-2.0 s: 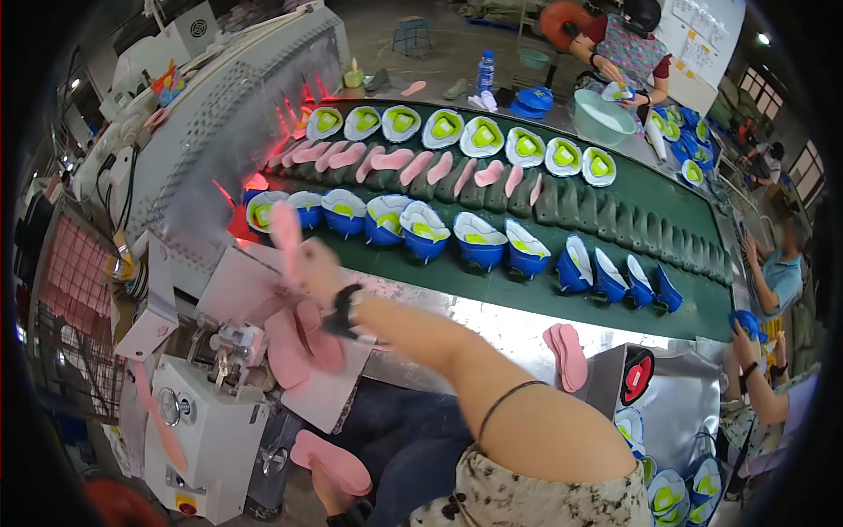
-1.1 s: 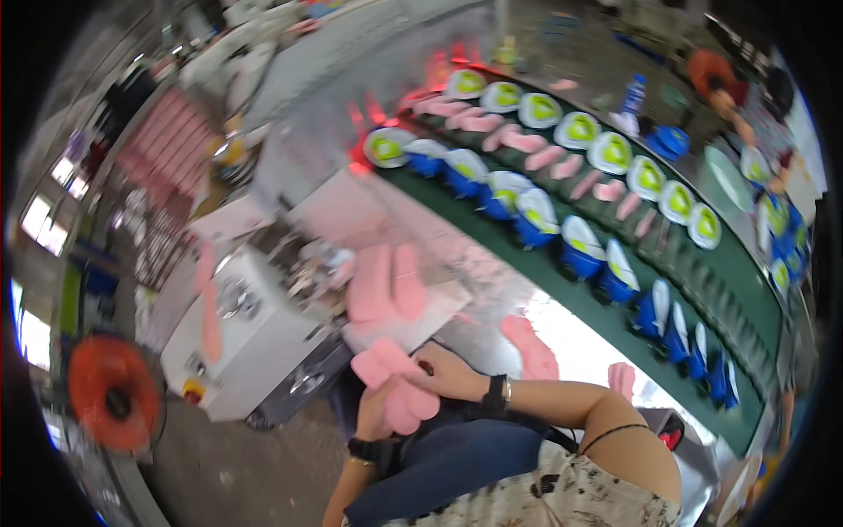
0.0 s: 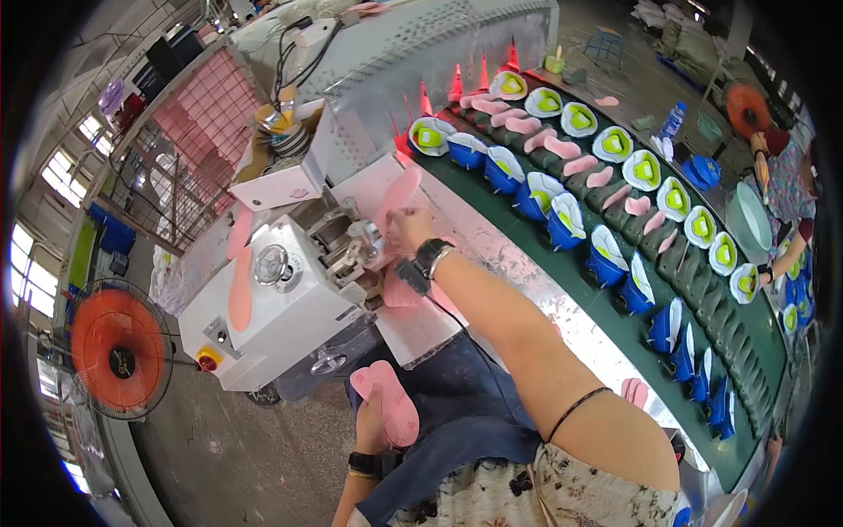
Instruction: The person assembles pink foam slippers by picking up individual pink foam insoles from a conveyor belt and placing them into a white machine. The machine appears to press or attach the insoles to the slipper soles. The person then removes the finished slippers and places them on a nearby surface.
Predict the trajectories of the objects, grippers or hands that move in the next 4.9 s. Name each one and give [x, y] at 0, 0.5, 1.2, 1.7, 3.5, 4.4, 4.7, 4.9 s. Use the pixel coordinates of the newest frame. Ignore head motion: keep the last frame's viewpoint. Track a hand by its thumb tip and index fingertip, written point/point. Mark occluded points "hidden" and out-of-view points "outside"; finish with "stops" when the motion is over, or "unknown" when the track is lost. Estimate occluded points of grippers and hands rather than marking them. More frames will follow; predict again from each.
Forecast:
pink foam insole: [398, 196] [682, 256] [696, 270] [696, 270] hidden hidden hidden hidden
pink foam insole: hidden hidden [411, 368] [398, 240] [698, 291] stops
small bunch of pink insoles: [389, 402] [403, 389] [413, 383] [407, 403] [440, 299] [407, 351] [397, 357] [408, 356]
thin stack of pink insoles: [447, 270] [447, 270] [447, 270] [447, 270] [469, 283] [436, 371] [439, 372] [443, 374]
left hand: [376, 388]/[390, 384] [398, 379]/[408, 377] [401, 348]/[413, 348] [395, 381]/[422, 383] [469, 306]/[451, 301] [418, 362]/[404, 345] [417, 368]/[405, 351] [424, 369]/[411, 351]
right hand: [388, 223]/[397, 213] [669, 267]/[678, 264] [424, 350]/[427, 359] [408, 244]/[415, 229] [499, 306]/[499, 298] [453, 352]/[451, 341] [453, 353]/[454, 345] [454, 356]/[458, 347]

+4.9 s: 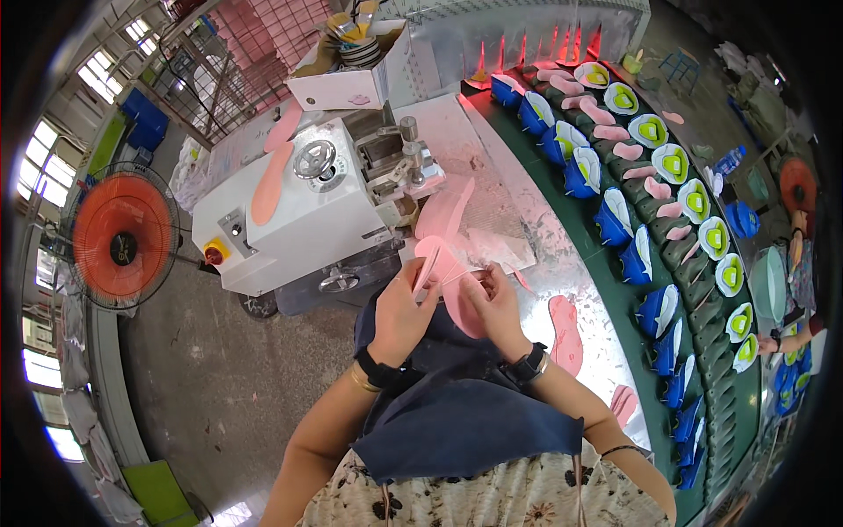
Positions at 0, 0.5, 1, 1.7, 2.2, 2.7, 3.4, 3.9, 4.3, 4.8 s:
small bunch of pink insoles: [424, 270] [450, 284] [418, 140] [355, 39] [381, 76] [412, 359] [413, 388] [426, 311] [471, 327] [445, 294]
thick stack of pink insoles: [445, 208] [445, 208] [445, 208] [445, 208] [445, 208] [445, 208] [468, 233] [484, 317] [495, 343] [498, 371]
thin stack of pink insoles: [457, 289] [461, 291] [527, 290] [529, 293] [517, 273] [416, 355] hidden hidden hidden hidden
left hand: [436, 286]/[427, 266] [444, 300]/[442, 275] [400, 168]/[399, 142] [342, 61]/[343, 54] [413, 70]/[414, 83] [419, 336]/[430, 328] [418, 373]/[431, 380] [453, 334]/[446, 315] [470, 341]/[465, 319] [436, 319]/[428, 292]
right hand: [468, 282]/[473, 276] [466, 291]/[480, 269] [538, 284]/[538, 265] [538, 289]/[537, 281] [528, 275]/[529, 265] [436, 344]/[441, 326] [454, 232]/[497, 217] [510, 320]/[487, 313] [506, 341]/[485, 333] [519, 375]/[497, 356]

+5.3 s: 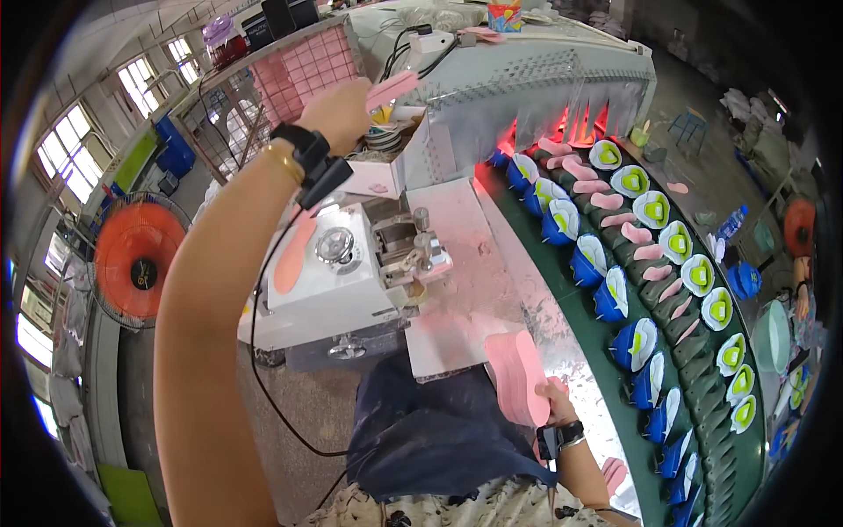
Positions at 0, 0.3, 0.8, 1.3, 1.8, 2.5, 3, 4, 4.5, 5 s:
small bunch of pink insoles: [389, 91] [369, 108] [348, 130] [332, 123] [408, 372] [418, 406] hidden hidden hidden hidden
thick stack of pink insoles: [516, 377] [517, 382] [498, 374] [497, 382] [482, 374] [439, 403] [433, 413] [437, 441] [442, 456] [427, 446]
pink foam insole: hidden hidden hidden hidden hidden hidden [455, 414] [504, 378] [504, 404] [504, 404]
left hand: [365, 113]/[363, 100] [350, 131]/[347, 116] [342, 157]/[341, 146] [337, 144]/[319, 124] [435, 370]/[433, 376] [432, 393]/[442, 388] [436, 405]/[441, 398] [440, 440]/[446, 431] [452, 458]/[458, 440] [433, 435]/[437, 422]
right hand: [538, 386]/[523, 375] [535, 391]/[522, 381] [517, 385]/[505, 371] [513, 392]/[500, 381] [500, 386]/[484, 375] [453, 414]/[465, 392] [451, 427]/[458, 399] [465, 395]/[466, 378] [438, 421]/[427, 420] [439, 433]/[451, 403]

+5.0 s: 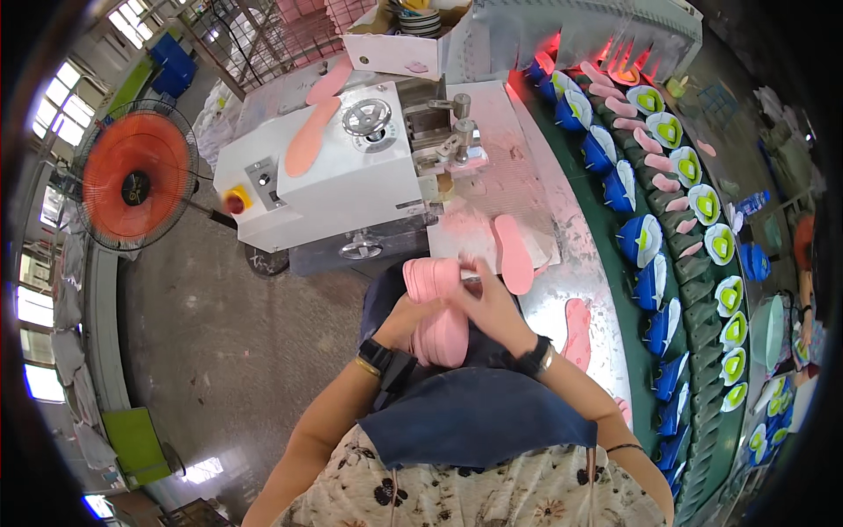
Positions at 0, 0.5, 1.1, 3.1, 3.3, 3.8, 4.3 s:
thick stack of pink insoles: [436, 311] [426, 312] [424, 330] [434, 312] [429, 315] [424, 343] [416, 338]
pink foam insole: hidden [454, 313] [493, 191] [716, 274] stops
pink foam insole: hidden hidden hidden [471, 320] [474, 322] [503, 196] [536, 154]
left hand: [443, 299]/[447, 288] [434, 296]/[440, 291] [421, 318]/[431, 314] [445, 297]/[451, 290] [439, 301]/[443, 296] [432, 331]/[433, 330] [417, 349]/[417, 324]
right hand: [450, 290]/[463, 262] [449, 327]/[457, 279] [489, 177]/[506, 160] [454, 321]/[465, 290] [465, 317]/[463, 298] [503, 180]/[515, 167] [518, 160]/[518, 164]

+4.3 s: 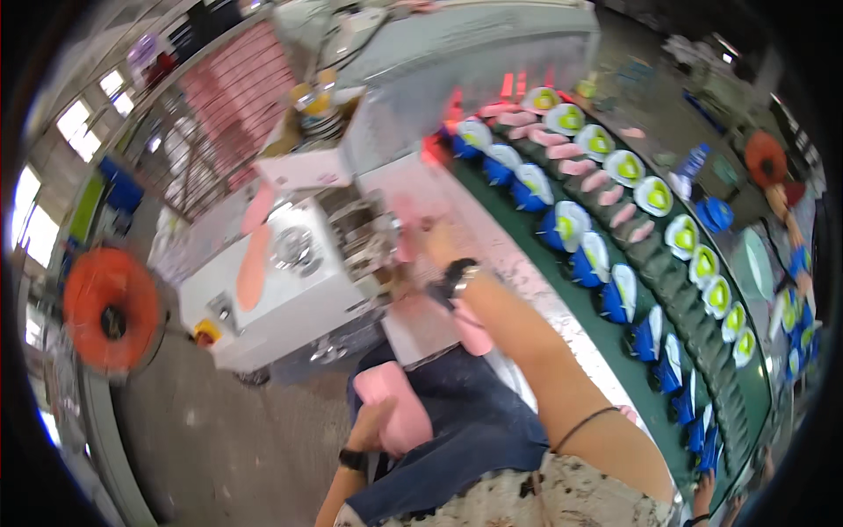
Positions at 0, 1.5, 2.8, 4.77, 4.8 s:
pink foam insole: [406, 227] [639, 227] stops
pink foam insole: hidden [416, 389] [405, 253] [653, 239] [653, 239]
left hand: [398, 416]/[389, 395] [402, 379]/[408, 370] [369, 400]/[383, 395] [390, 392]/[395, 384] [389, 392]/[395, 384]
right hand: [414, 223]/[418, 225] [409, 401]/[413, 355] [421, 245]/[431, 243] [406, 409]/[402, 377] [408, 409]/[402, 378]

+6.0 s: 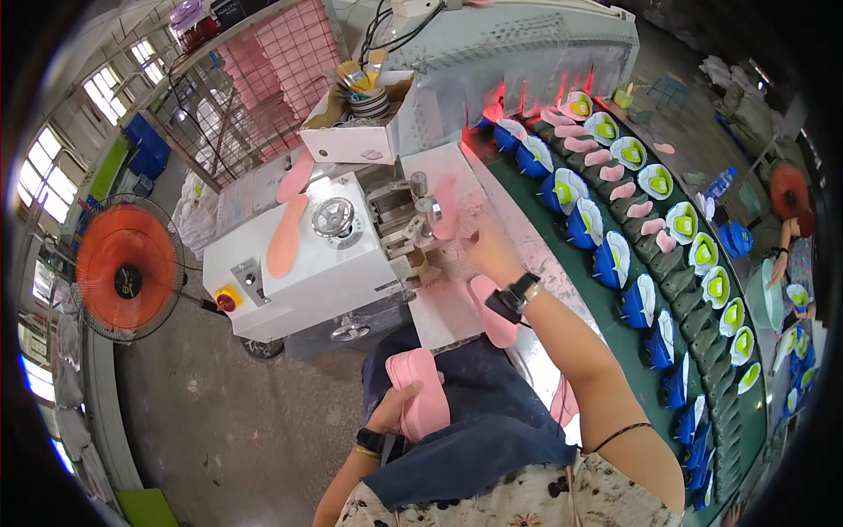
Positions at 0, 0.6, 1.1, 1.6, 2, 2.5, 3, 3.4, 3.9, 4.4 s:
thick stack of pink insoles: [418, 393] [404, 389] [419, 381] [424, 363] [421, 370] [414, 393] [412, 397] [403, 397] [423, 386] [423, 388]
pink foam insole: [445, 208] [521, 180] [699, 270] [680, 261] stops
pink foam insole: hidden hidden hidden [453, 362] [443, 368] [471, 269] [464, 240] [551, 193] [712, 288] [700, 282]
left hand: [419, 384]/[430, 371] [396, 381]/[412, 377] [409, 377]/[423, 368] [427, 351]/[431, 342] [424, 356]/[429, 347] [409, 381]/[420, 377] [408, 385]/[420, 380] [398, 390]/[410, 384] [418, 371]/[433, 372] [429, 374]/[431, 368]
right hand: [464, 239]/[473, 219] [507, 196]/[504, 198] [674, 271]/[681, 264] [449, 360]/[453, 343] [451, 357]/[448, 349] [473, 263]/[477, 251] [481, 234]/[490, 225] [517, 204]/[510, 211] [676, 280]/[684, 273] [441, 393]/[448, 359]

